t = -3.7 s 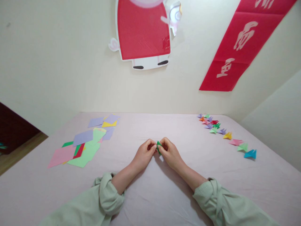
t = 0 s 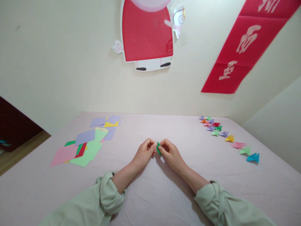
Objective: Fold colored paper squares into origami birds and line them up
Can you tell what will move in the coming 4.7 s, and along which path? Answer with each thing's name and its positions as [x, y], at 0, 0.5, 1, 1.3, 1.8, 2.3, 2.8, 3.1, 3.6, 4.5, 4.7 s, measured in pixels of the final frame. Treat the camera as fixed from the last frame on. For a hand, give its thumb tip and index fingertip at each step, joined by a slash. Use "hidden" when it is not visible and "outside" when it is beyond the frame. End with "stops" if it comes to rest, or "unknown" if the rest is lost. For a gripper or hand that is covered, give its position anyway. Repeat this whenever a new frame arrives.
left hand: [158, 144]/[156, 148] [157, 147]/[155, 148] [159, 148]/[158, 147] [158, 147]/[157, 148] [160, 148]/[158, 151] [161, 150]/[160, 154] [162, 151]/[158, 156] [164, 150]/[161, 155] [164, 150]/[162, 157] [162, 149]/[159, 157] [163, 148]/[160, 154]
right hand: [159, 147]/[160, 149] [159, 146]/[160, 149] [159, 147]/[162, 148] [160, 146]/[162, 148] [159, 146]/[160, 146] [162, 142]/[164, 150] [161, 143]/[164, 148] [162, 142]/[164, 147] [162, 141]/[165, 146] [162, 142]/[164, 147] [161, 142]/[164, 150]

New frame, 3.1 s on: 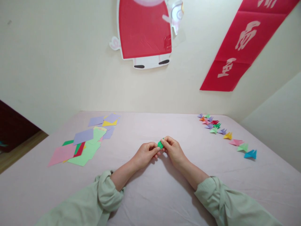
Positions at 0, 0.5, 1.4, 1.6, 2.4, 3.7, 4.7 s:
small green folded origami paper: [160, 145] [161, 144] [160, 145] [158, 145] [160, 143] [158, 152] [157, 151]
left hand: [163, 148]/[160, 153] [163, 148]/[161, 155] [161, 147]/[158, 155] [162, 146]/[159, 152] [158, 142]/[158, 151] [156, 153]/[156, 154] [154, 151]/[157, 151]
right hand: [161, 140]/[163, 145] [161, 139]/[164, 144] [161, 140]/[163, 145] [160, 140]/[163, 148] [164, 137]/[166, 148] [162, 152]/[159, 152] [161, 148]/[162, 149]

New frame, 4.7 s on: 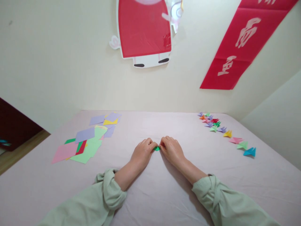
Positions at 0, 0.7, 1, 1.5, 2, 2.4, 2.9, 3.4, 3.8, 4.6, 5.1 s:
left hand: [154, 149]/[157, 149] [153, 152]/[156, 149] [150, 156]/[152, 152] [153, 152]/[160, 148] [153, 146]/[157, 146] [153, 146]/[156, 146] [153, 147]/[154, 146] [154, 148]/[156, 148] [155, 148]/[156, 147] [157, 149]/[156, 147] [158, 150]/[157, 149]
right hand: [161, 145]/[162, 147] [164, 154]/[160, 150] [166, 154]/[163, 151] [165, 150]/[163, 150] [162, 148]/[158, 148] [164, 149]/[156, 142] [160, 149]/[157, 147] stops

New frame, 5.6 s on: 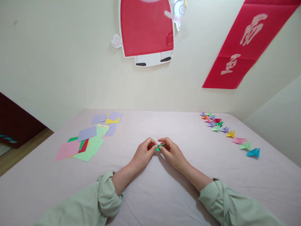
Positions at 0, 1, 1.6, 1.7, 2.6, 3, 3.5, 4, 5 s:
small green folded origami paper: [159, 148] [157, 146] hidden hidden [153, 144] [154, 145] stops
left hand: [157, 146]/[156, 147] [153, 145]/[155, 143] [156, 151]/[159, 141] [156, 152]/[159, 141] [148, 145]/[156, 140] [150, 147]/[155, 142] [152, 148]/[155, 145] [152, 147]/[155, 145] [154, 142]/[153, 144]
right hand: [160, 147]/[159, 142] [160, 142]/[162, 147] [158, 145]/[153, 138] [157, 148]/[154, 139] [161, 147]/[154, 140] [163, 147]/[155, 143] [159, 147]/[157, 146] [159, 145]/[156, 145] [158, 142]/[159, 143]

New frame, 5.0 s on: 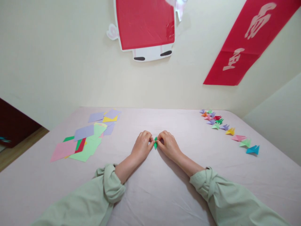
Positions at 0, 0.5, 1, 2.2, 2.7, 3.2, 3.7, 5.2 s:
right hand: [158, 141]/[159, 142] [159, 141]/[158, 138] [157, 147]/[154, 146] [162, 137]/[158, 132] [161, 128]/[157, 131] [155, 137]/[157, 137] [157, 138]/[157, 135] [159, 141]/[159, 142]

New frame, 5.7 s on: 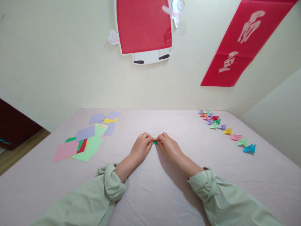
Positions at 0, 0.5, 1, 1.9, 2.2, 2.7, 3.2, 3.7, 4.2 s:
right hand: [161, 141]/[157, 143] [158, 148]/[153, 144] [163, 150]/[157, 148] [160, 143]/[158, 141] stops

